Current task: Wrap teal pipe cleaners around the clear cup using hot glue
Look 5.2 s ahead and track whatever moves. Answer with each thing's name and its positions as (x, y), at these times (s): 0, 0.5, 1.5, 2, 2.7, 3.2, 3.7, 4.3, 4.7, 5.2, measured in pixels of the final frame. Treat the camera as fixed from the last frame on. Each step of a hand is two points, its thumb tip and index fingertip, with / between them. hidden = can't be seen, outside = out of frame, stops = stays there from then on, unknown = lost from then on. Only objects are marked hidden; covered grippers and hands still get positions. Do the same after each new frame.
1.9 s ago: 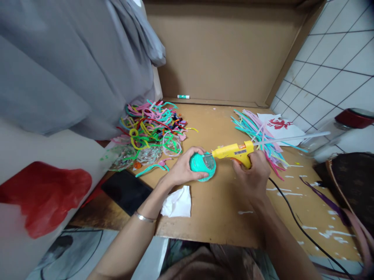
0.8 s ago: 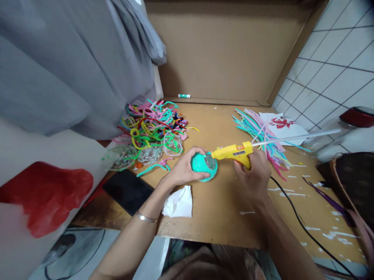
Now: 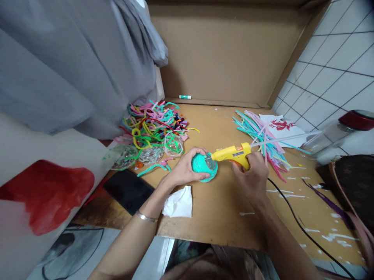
yellow hot glue gun: (234, 154) (240, 151) (240, 155) (239, 157) (242, 161) stops
right hand: (235, 160)/(241, 164) (238, 157)/(246, 160) (238, 159)/(246, 159) (242, 155)/(243, 152) (215, 166)/(206, 162) (214, 166)/(206, 163) (213, 166)/(206, 164) (215, 167)/(207, 164) stops

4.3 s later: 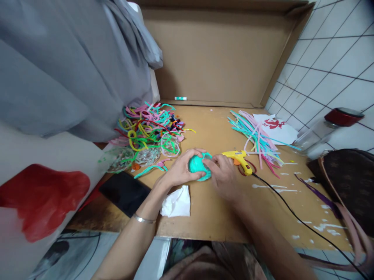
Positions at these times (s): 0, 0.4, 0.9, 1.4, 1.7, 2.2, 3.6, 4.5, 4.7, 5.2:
long teal pipe cleaner: hidden hidden hidden hidden hidden hidden hidden (223, 201) (201, 179) (228, 191)

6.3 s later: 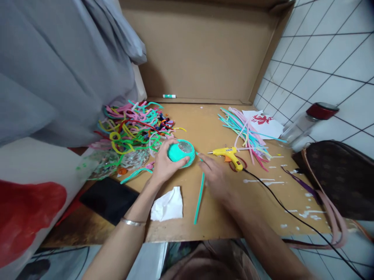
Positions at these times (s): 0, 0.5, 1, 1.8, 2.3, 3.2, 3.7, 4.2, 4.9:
clear cup wrapped in teal pipe cleaners: (181, 153) (188, 158) (191, 161) stops
yellow hot glue gun: (228, 155) (226, 153) (221, 147) (218, 150) stops
long teal pipe cleaner: (202, 187) (191, 186) stops
left hand: (187, 158)/(179, 144) (193, 164)/(188, 149) (196, 168)/(192, 151) stops
right hand: (209, 167)/(198, 165) (224, 157)/(235, 155) (221, 152)/(229, 149) (220, 156)/(225, 151) (220, 156)/(225, 150) (221, 156)/(225, 154) stops

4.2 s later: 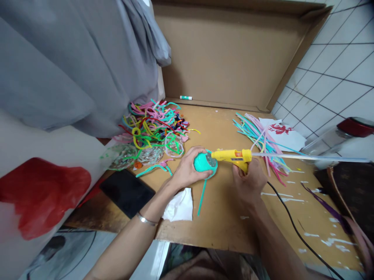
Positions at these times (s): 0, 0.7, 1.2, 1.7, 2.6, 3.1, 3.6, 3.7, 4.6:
yellow hot glue gun: (235, 157) (234, 157) (234, 157) (240, 154) (235, 156) (239, 154) (248, 153) (248, 154) (248, 160)
right hand: (237, 164)/(241, 161) (238, 165)/(239, 160) (238, 165)/(240, 161) (237, 160)/(244, 160) (237, 163)/(239, 162) (237, 160)/(244, 164) (244, 157)/(252, 157) (244, 158)/(252, 158) (228, 157)/(222, 155)

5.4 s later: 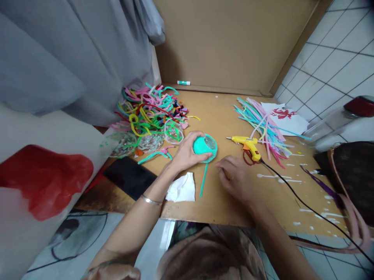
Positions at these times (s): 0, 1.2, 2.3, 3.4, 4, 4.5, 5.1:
long teal pipe cleaner: (205, 173) (249, 173) (224, 185) (223, 188) (224, 187) (212, 185) (217, 191)
left hand: (210, 154)/(205, 137) (212, 156)/(208, 138) (209, 155)/(208, 139) (209, 156)/(208, 141) (212, 165)/(209, 140) (206, 162)/(210, 141) (205, 160)/(209, 140)
right hand: (220, 167)/(213, 166) (221, 151)/(215, 146) (214, 157)/(206, 150) (211, 157)/(204, 149) (211, 157)/(205, 150) (213, 156)/(205, 150) (211, 157)/(202, 153)

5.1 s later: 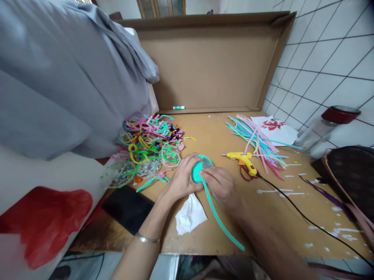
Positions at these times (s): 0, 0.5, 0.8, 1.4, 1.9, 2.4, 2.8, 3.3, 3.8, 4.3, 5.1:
long teal pipe cleaner: (216, 215) (211, 217) (196, 212) (214, 217) (193, 218) (187, 210) (188, 213) (194, 210) stops
right hand: (205, 178)/(197, 175) (205, 178)/(196, 176) (205, 178)/(198, 176) (207, 176)/(199, 176) (214, 169)/(204, 162) (207, 167)/(200, 160) (208, 168)/(200, 163) (205, 166)/(200, 164) (206, 166)/(199, 162) (210, 162)/(201, 161) (211, 161)/(209, 164)

